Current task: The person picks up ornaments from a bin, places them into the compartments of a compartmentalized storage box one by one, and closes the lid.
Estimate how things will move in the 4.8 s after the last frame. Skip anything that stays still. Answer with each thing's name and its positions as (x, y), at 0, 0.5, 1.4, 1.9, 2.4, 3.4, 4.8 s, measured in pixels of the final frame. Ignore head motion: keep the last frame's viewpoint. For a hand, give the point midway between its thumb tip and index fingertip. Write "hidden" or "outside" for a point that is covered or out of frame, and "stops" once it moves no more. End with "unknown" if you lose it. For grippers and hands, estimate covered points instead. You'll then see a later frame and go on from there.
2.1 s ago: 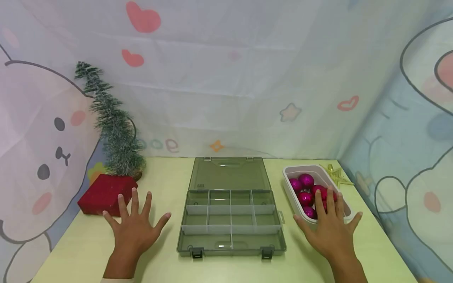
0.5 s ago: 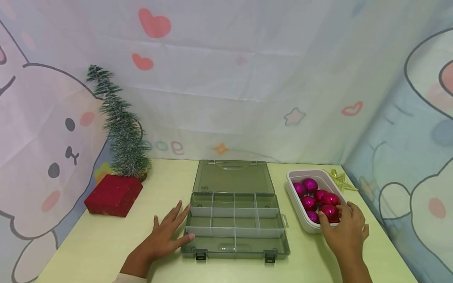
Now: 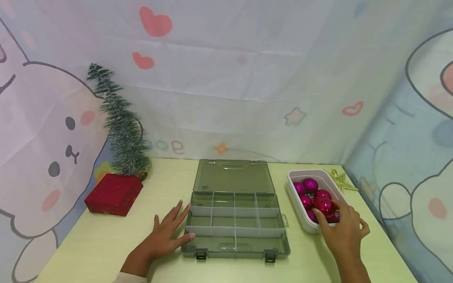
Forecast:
shiny red-pink ball ornament: (323, 206) (324, 201) (297, 192) (278, 188) (254, 186) (214, 189) (202, 199)
right hand: (316, 203) (316, 195) (289, 189) (273, 186) (250, 184) (214, 186) (204, 193)

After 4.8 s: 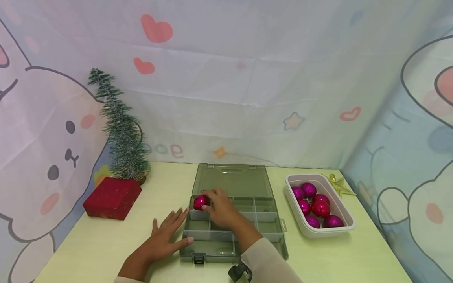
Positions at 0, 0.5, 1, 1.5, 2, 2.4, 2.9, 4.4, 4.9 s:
shiny red-pink ball ornament: (320, 208) (320, 208) (320, 208) (320, 208) (320, 208) (320, 208) (320, 208) (321, 204) (311, 191)
right hand: (203, 197) (202, 197) (205, 194) (230, 186) (262, 191) (288, 196) (317, 199) (317, 202) (307, 189)

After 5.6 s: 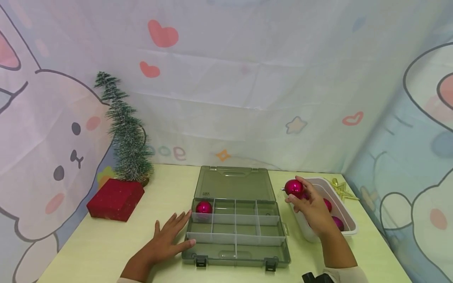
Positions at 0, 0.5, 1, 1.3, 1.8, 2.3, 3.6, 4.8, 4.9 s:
shiny red-pink ball ornament: (294, 189) (274, 191) (245, 196) (235, 197) (229, 201) (227, 205) (224, 209) stops
right hand: (286, 183) (267, 186) (240, 191) (231, 193) (226, 197) (225, 200) (226, 200) (289, 195) (293, 195)

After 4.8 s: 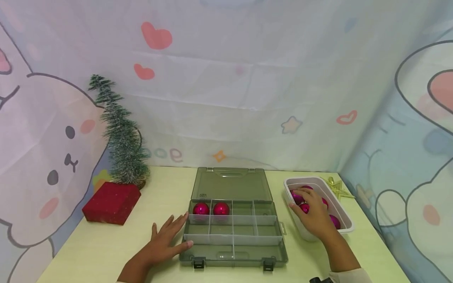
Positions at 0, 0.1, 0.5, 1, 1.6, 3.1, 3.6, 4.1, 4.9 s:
shiny magenta ball ornament: (305, 209) (305, 209) (305, 209) (305, 209) (306, 210) (303, 194) (299, 191) (282, 192) (255, 195)
right hand: (286, 194) (289, 194) (301, 196) (299, 204) (298, 206) (298, 188) (293, 189) (278, 190) (253, 191)

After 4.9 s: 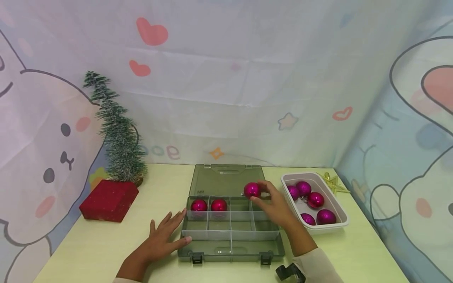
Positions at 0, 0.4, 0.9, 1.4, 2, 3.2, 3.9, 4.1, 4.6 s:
shiny magenta ball ornament: (253, 191) (247, 194) (243, 197) (243, 201) (242, 203) (238, 207) stops
right hand: (250, 187) (245, 190) (242, 193) (241, 196) (241, 197) (249, 190) (287, 183) (297, 183) (308, 184)

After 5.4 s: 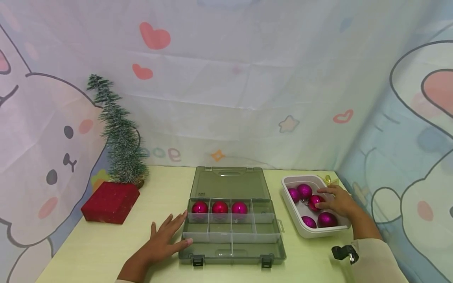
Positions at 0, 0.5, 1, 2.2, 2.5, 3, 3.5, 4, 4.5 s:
shiny magenta ball ornament: (316, 203) (317, 203) (317, 201) (294, 191) (283, 194) (271, 198) (267, 202) (265, 204) (264, 205)
right hand: (310, 195) (310, 196) (311, 198) (290, 188) (280, 190) (269, 194) (265, 196) (264, 198) (263, 199)

